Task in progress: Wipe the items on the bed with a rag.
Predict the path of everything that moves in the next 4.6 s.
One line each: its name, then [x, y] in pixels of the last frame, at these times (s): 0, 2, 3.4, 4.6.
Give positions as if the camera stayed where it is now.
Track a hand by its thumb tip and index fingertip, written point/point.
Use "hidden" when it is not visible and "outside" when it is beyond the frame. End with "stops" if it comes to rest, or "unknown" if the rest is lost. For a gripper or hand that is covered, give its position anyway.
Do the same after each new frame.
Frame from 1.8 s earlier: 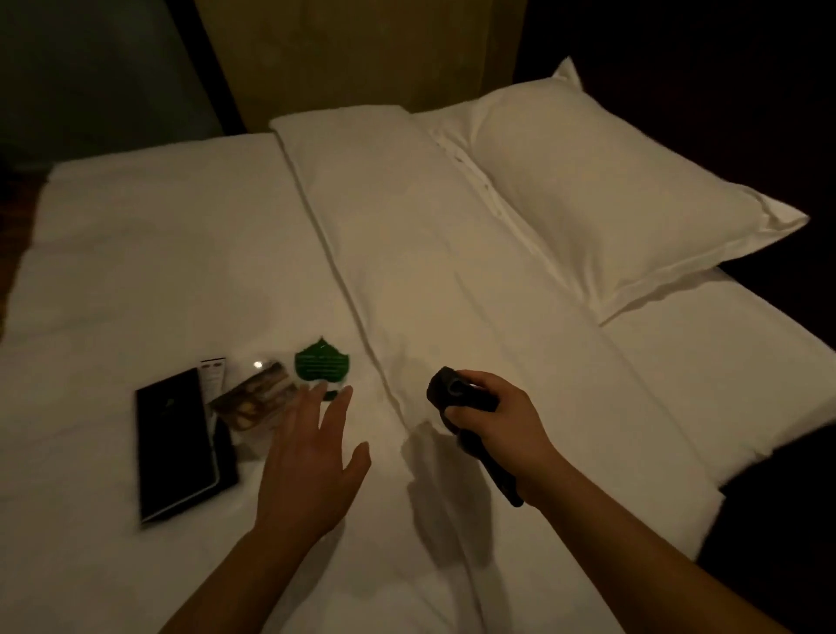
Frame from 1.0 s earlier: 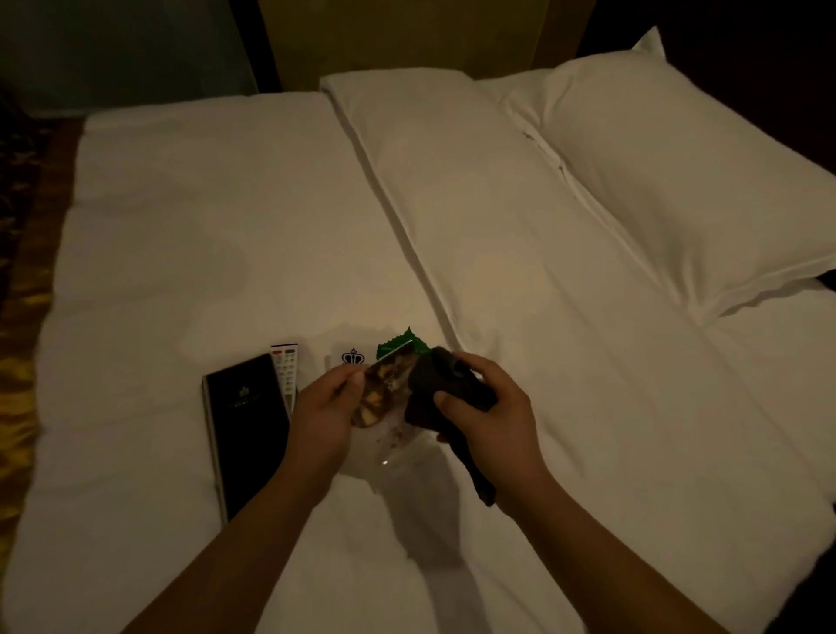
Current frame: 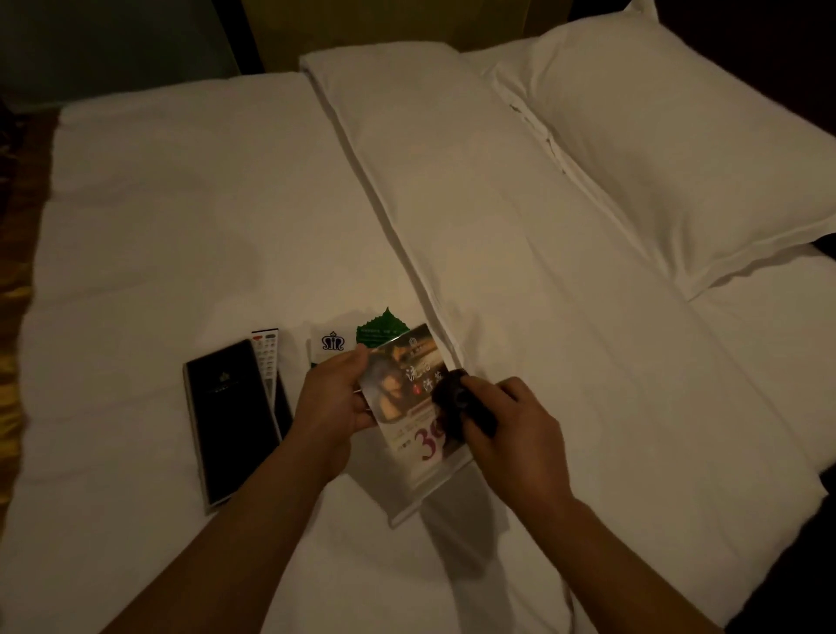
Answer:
dark cleaning rag: [460, 405] [420, 476] [422, 451] [369, 359]
acrylic sign stand with 39 advert: [415, 418] [390, 462] [333, 433] [333, 433]
black leather hotel folder with remote: [235, 418] [235, 418] [242, 416] [349, 444]
left hand: [364, 348]/[387, 358] [380, 352]/[411, 370] [248, 418]/[194, 418] [274, 409]/[332, 421]
right hand: [462, 420]/[462, 378] [424, 473]/[404, 441] [416, 441]/[403, 418] [366, 334]/[362, 313]

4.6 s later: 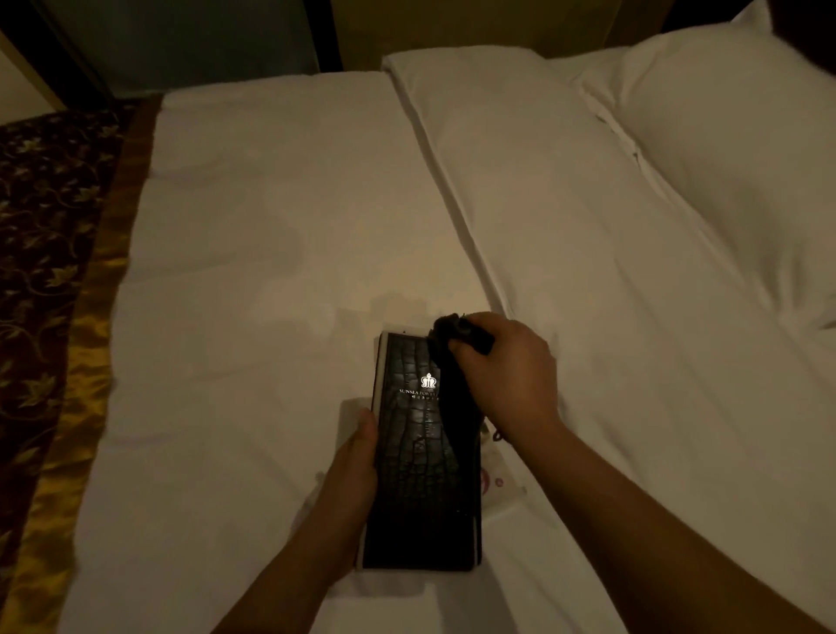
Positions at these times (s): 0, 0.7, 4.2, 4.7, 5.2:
dark cleaning rag: [456, 366] [423, 504] hidden [495, 536] hidden
black leather hotel folder with remote: [423, 451] [425, 457] [442, 466] [380, 466] [343, 461]
left hand: [361, 406]/[416, 426] [380, 418]/[424, 430] [450, 472]/[439, 435] [388, 453]/[366, 428] unknown
right hand: [456, 340]/[452, 318] [412, 513]/[402, 453] unknown

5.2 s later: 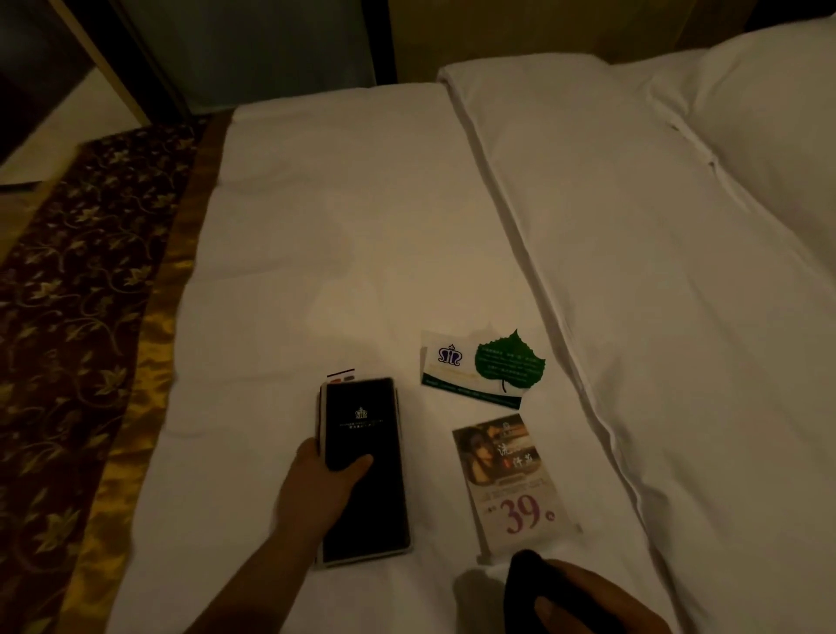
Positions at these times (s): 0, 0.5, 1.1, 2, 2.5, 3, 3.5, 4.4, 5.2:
dark cleaning rag: hidden hidden [548, 440] [560, 427] [523, 501] [561, 544] [566, 499] [610, 575] [732, 596]
black leather hotel folder with remote: [388, 475] [359, 467] stops
white card with green leaf: [479, 369] [480, 379] [481, 391] [503, 453] [523, 457] [515, 474] [509, 503] [479, 459] [592, 476]

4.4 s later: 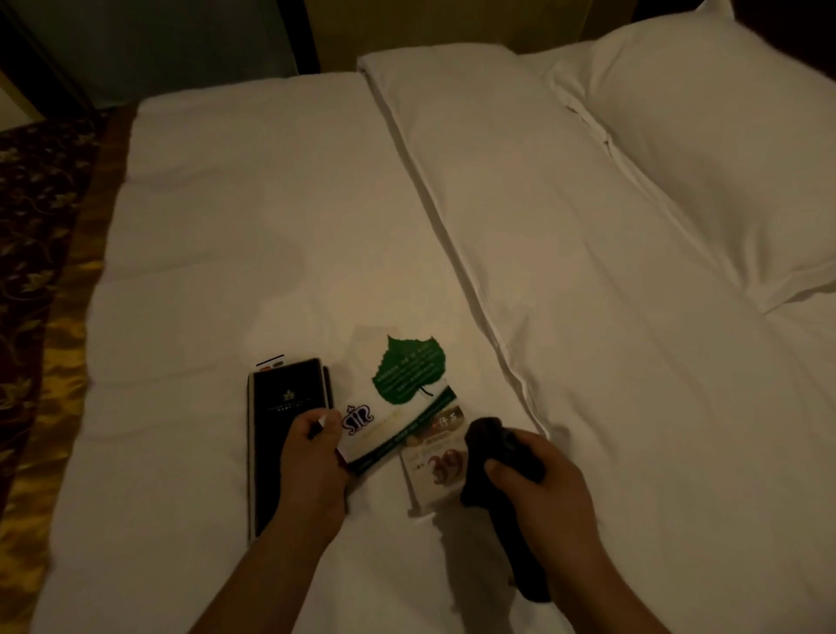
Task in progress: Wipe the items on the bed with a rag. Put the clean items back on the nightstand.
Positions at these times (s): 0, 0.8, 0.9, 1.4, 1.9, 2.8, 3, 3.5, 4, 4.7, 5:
dark cleaning rag: [503, 490] [593, 489] [612, 492] [724, 548] outside outside outside outside outside stops
white card with green leaf: [389, 410] [463, 401] [473, 401] [581, 432] outside outside outside outside outside outside outside
left hand: [338, 414]/[340, 415] [412, 407]/[422, 395] [425, 405]/[435, 392] [523, 423]/[533, 410] [833, 552]/outside outside outside outside outside outside outside
right hand: [485, 460]/[489, 426] [587, 465]/[596, 429] [608, 467]/[620, 429] [732, 524]/[753, 491] outside unknown

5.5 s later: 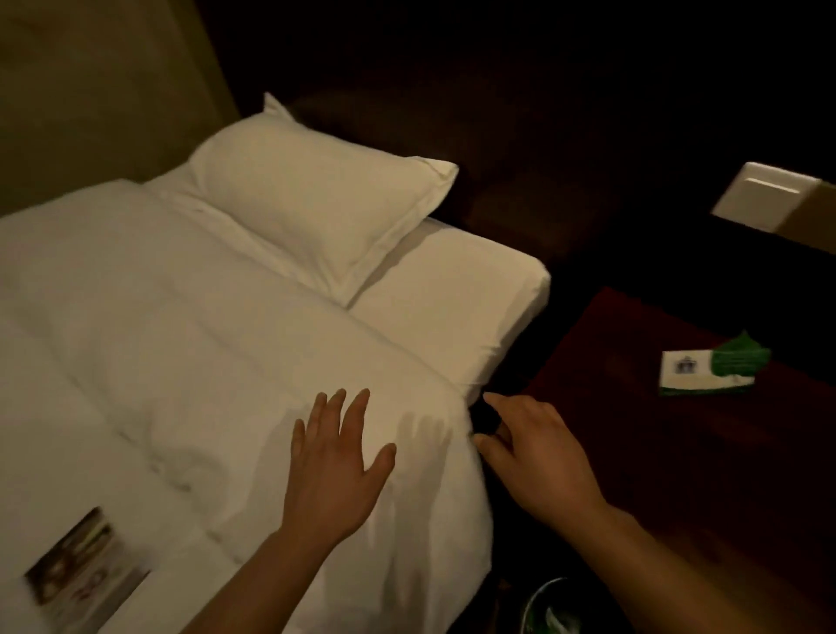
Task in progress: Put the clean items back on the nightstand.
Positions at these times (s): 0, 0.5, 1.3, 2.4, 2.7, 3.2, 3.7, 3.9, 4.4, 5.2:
acrylic sign stand with 39 advert: [86, 575] [86, 575] [63, 585] [192, 465] [373, 427] [664, 438] [789, 441] [789, 440] [779, 430] [816, 408]
black leather hotel folder with remote: hidden outside outside [13, 554] [230, 486] [532, 439] [636, 423] [615, 408] [596, 388] [593, 406]
left hand: [388, 442]/[361, 388] [171, 508]/[160, 453] outside [55, 528]/[64, 502] [249, 457]/[246, 429] [521, 412]/[501, 387] [629, 398]/[606, 374] [613, 381]/[597, 366] [605, 370]/[593, 362] [601, 408]/[591, 358]
right hand: [475, 432]/[485, 389] [242, 458]/[260, 413] [82, 559]/[104, 545] [210, 468]/[217, 465] [389, 434]/[397, 431] [672, 452]/[693, 454] [793, 453]/[814, 451] [791, 458]/[814, 444] [775, 448]/[801, 427] [807, 426]/[832, 406]

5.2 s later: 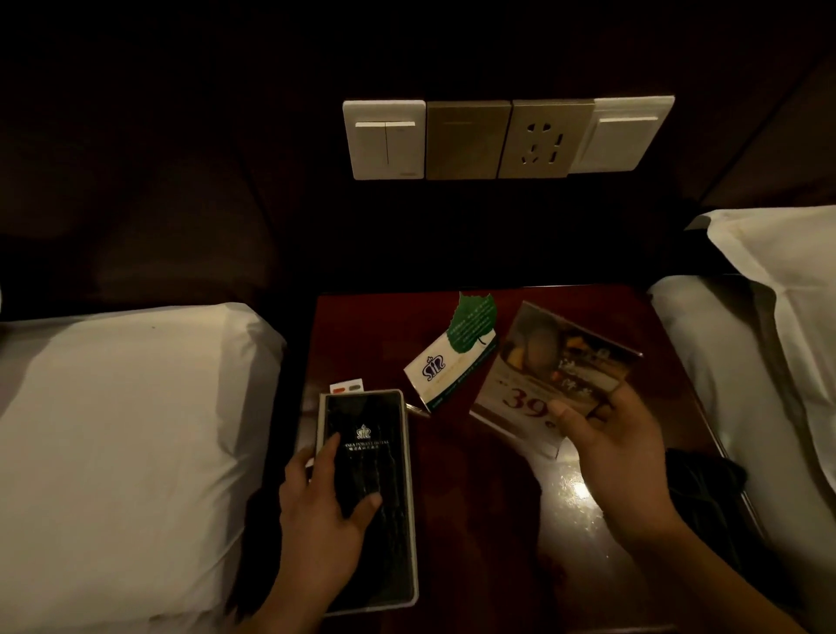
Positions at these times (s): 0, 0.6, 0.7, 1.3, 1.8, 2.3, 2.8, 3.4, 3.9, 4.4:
acrylic sign stand with 39 advert: [551, 382] [368, 284] [370, 290] [369, 296] [362, 308] stops
black leather hotel folder with remote: [368, 497] [375, 478] [375, 478] [375, 478] [375, 478] [375, 478] [375, 478] [375, 478] [375, 478] [378, 504]
white card with green leaf: [452, 356] [452, 356] [452, 356] [439, 361] [471, 332] [459, 322] [473, 320] stops
left hand: [376, 495]/[334, 433] [349, 309]/[341, 276] [351, 305]/[358, 297] [349, 305]/[358, 305] [342, 313]/[351, 310] [342, 316]/[351, 314] [341, 319]/[353, 316] [346, 324]/[355, 319] [320, 400]/[313, 373] [385, 557]/[328, 487]
right hand: [555, 404]/[562, 373] [384, 296]/[380, 268] [386, 299]/[382, 274] [454, 349]/[429, 325] [488, 324]/[481, 317] [470, 306]/[462, 282] [505, 331]/[520, 300] [499, 334]/[510, 322] [505, 377]/[513, 356] [359, 402]/[355, 383]

